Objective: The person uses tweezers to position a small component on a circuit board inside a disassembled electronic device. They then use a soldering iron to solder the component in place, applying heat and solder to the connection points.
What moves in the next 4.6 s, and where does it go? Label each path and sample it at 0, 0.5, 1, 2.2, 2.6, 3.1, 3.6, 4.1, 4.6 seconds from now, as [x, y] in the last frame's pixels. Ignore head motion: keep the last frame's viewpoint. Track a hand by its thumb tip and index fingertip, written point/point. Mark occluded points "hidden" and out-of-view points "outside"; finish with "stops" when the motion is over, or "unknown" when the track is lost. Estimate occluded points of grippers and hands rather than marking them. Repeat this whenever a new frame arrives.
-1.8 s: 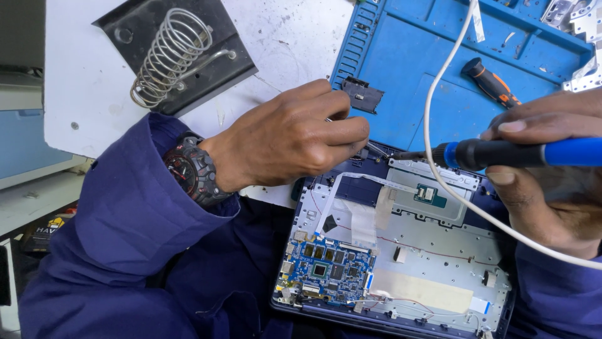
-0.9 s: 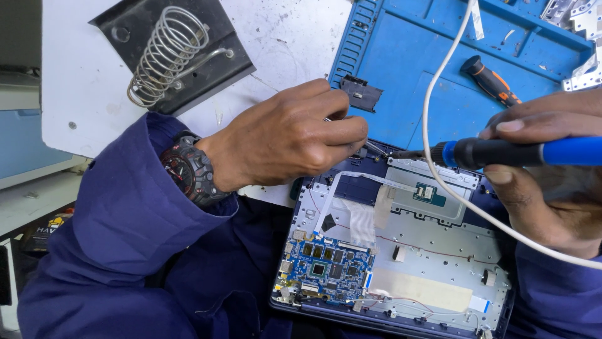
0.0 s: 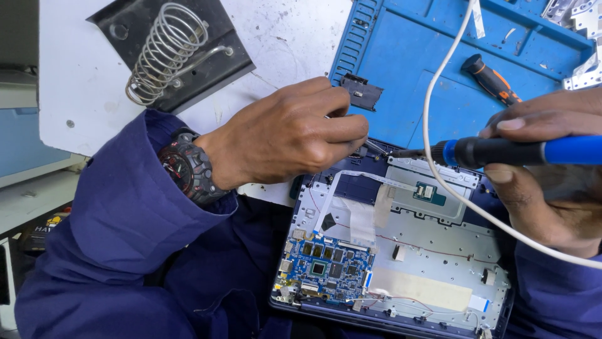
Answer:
left hand: [360, 126]/[336, 136] [360, 125]/[329, 139] [360, 126]/[328, 140] [358, 126]/[318, 149] [358, 125]/[316, 150] [355, 121]/[315, 152] [353, 118]/[310, 155] [349, 116]/[307, 157] [346, 115]/[307, 158]

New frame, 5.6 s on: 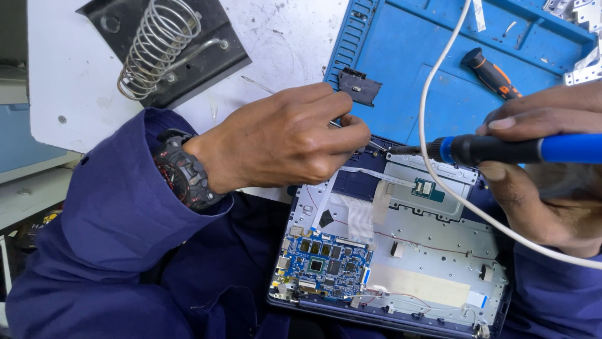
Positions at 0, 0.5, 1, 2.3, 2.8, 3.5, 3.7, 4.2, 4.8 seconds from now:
left hand: [335, 112]/[304, 160] [333, 113]/[303, 162] [332, 115]/[304, 159] [334, 125]/[307, 162] [335, 125]/[311, 159] [336, 127]/[318, 155] [340, 127]/[316, 155] [335, 128]/[317, 156] [335, 129]/[312, 160]
right hand: [484, 150]/[504, 123] [483, 153]/[501, 128] [485, 153]/[501, 127] [484, 152]/[498, 128] [483, 153]/[498, 127] [482, 154]/[496, 130] stops

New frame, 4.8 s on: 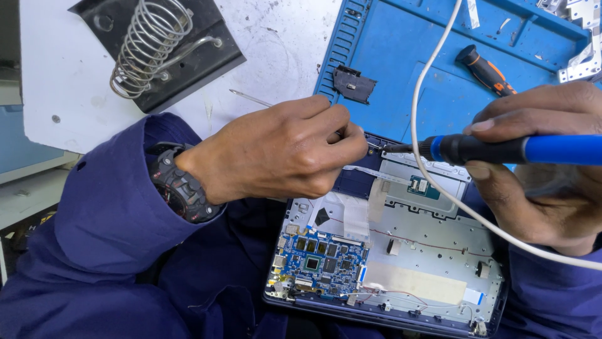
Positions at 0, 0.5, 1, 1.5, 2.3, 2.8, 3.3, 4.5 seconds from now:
blue and black soldering iron: [497, 150] [497, 150] [500, 151] [498, 154] [511, 154] [514, 154] [510, 157] [509, 160]
metal tweezers: [329, 131] [329, 132] [326, 132] [307, 120] [306, 127] stops
left hand: [327, 128]/[305, 160] [330, 129]/[313, 155] [325, 129]/[311, 155] [334, 112]/[316, 133] [336, 117]/[322, 139] [334, 117]/[320, 141] [336, 119]/[310, 149] [316, 119]/[297, 163]
right hand: [471, 152]/[484, 129] [469, 152]/[484, 131] [472, 155]/[487, 131] [475, 155]/[489, 132] [493, 158]/[500, 132] [491, 156]/[506, 132] [510, 170]/[509, 137] [509, 170]/[505, 143]

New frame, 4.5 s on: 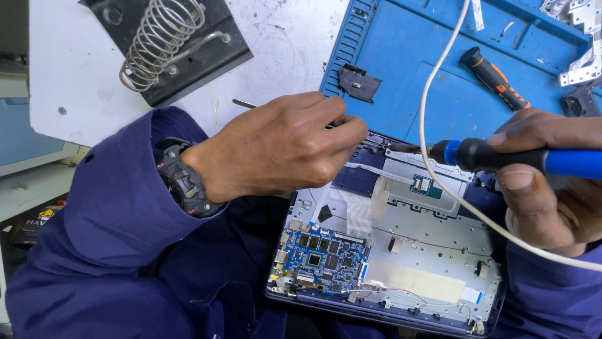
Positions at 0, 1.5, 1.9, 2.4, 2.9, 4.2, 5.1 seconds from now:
blue and black soldering iron: [515, 159] outside outside [541, 177] outside [500, 46] [500, 45]
metal tweezers: [314, 125] [309, 113] [303, 123] [256, 178] [277, 209] [292, 164] [289, 161]
left hand: [325, 116]/[304, 159] [357, 136]/[347, 122] [363, 148]/[356, 126] [303, 176]/[280, 162] [326, 219]/[286, 180] [358, 177]/[354, 170] [352, 170]/[348, 165]
right hand: [516, 169]/[511, 143] outside/[597, 59] [591, 119]/[586, 105] [480, 172]/[490, 136] outside [490, 55]/[462, 61] [487, 51]/[458, 58]

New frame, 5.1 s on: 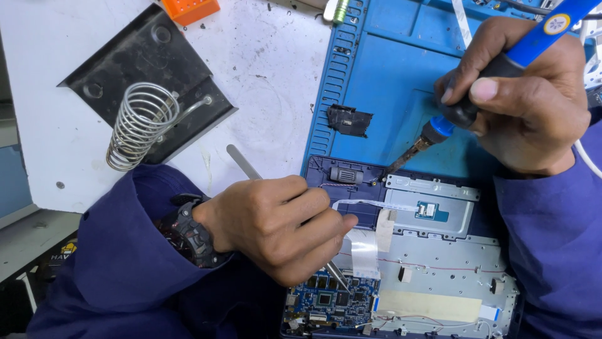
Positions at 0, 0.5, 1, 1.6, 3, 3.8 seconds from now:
blue and black soldering iron: [492, 79] [491, 76] [493, 72] [563, 107] [518, 147] [525, 157]
left hand: [351, 223]/[348, 214] [350, 224]/[346, 213] [350, 220]/[347, 212] [349, 226]/[338, 217] [358, 216]/[307, 233] [354, 220]/[316, 232]
right hand: [479, 88]/[450, 89] [479, 84]/[450, 86] [480, 78]/[453, 81] [521, 124]/[534, 86] [485, 145]/[495, 134] [493, 154]/[502, 140]

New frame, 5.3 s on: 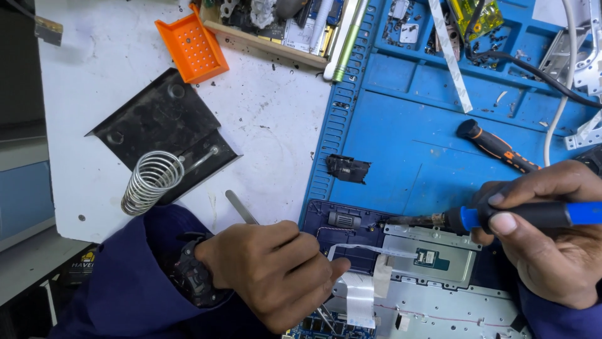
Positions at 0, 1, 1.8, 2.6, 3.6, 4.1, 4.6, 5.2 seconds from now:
blue and black soldering iron: [531, 216] [531, 213] [539, 210] [524, 202] [533, 205] [529, 200] [528, 195] [536, 199]
metal tweezers: [281, 263] [282, 262] [280, 250] stops
left hand: [358, 261]/[301, 286] [357, 260]/[300, 284] [348, 249]/[305, 262] [348, 248]/[309, 259] [347, 247]/[314, 256] [348, 244]/[308, 258] [348, 246]/[306, 259] [346, 246]/[313, 255]
right hand: [502, 208]/[510, 197] [500, 209]/[502, 195] [506, 215]/[509, 196] [491, 200]/[501, 185] [502, 206]/[504, 187] [497, 203]/[495, 184] [499, 201]/[499, 179] [513, 208]/[505, 183]

